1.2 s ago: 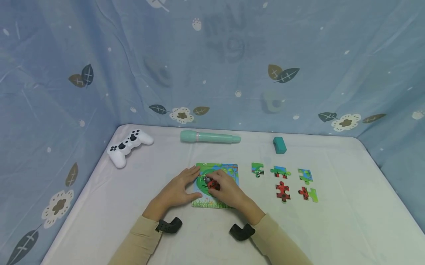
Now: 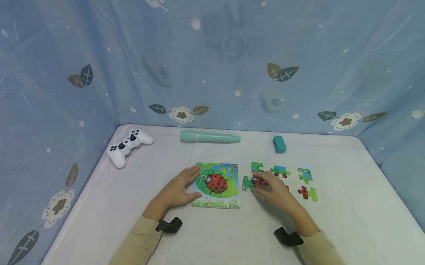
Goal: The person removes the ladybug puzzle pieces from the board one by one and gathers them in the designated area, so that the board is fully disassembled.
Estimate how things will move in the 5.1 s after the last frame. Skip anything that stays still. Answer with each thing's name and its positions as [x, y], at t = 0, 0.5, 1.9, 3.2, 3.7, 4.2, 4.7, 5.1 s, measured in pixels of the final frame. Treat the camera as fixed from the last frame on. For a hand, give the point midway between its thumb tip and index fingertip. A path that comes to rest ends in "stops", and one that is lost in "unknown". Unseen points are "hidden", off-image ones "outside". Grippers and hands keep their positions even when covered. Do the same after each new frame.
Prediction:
green puzzle piece with ladybug face: [250, 183] [258, 186] stops
light green grass corner puzzle piece: [232, 200] [232, 200] [232, 200] [231, 199] [231, 198] [239, 189] [277, 193] [307, 206]
right hand: [255, 184] [263, 187] [238, 193] [230, 196] [230, 196] [242, 189] [279, 194] [310, 205]

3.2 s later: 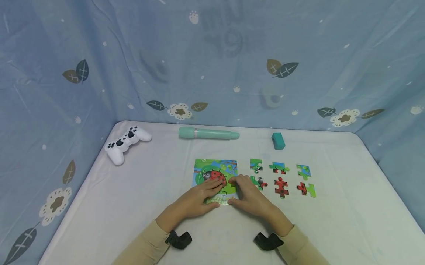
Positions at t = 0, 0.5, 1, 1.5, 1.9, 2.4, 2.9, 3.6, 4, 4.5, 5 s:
light green grass corner puzzle piece: [230, 196] [230, 195] [238, 186] [275, 190] [306, 202] [312, 208] stops
right hand: [229, 193] [229, 193] [240, 186] [278, 191] [309, 201] [315, 209] [314, 210] [312, 204] [276, 202] [228, 196] [219, 195]

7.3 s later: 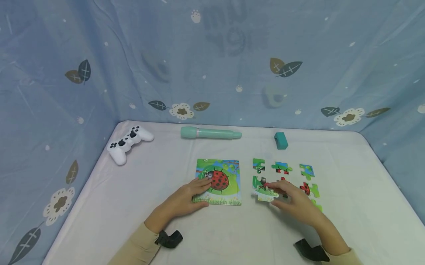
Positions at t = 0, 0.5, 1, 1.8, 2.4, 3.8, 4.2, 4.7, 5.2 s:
grass edge puzzle piece with ladybug legs: [266, 194] [287, 209] stops
grass and leaf corner puzzle piece: [202, 197] [202, 197] [202, 197] [202, 197] [202, 197] [202, 195] [202, 195] [203, 192] [219, 181]
right hand: [271, 195] [291, 210] [292, 213] [282, 204] [229, 194] [205, 192] [204, 192] [205, 190] [221, 181]

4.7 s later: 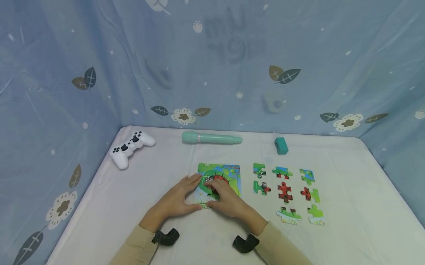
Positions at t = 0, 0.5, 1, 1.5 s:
grass and leaf corner puzzle piece: [204, 197] [221, 185] [253, 194] [260, 206]
right hand: [206, 194] [222, 185] [255, 194] [262, 206]

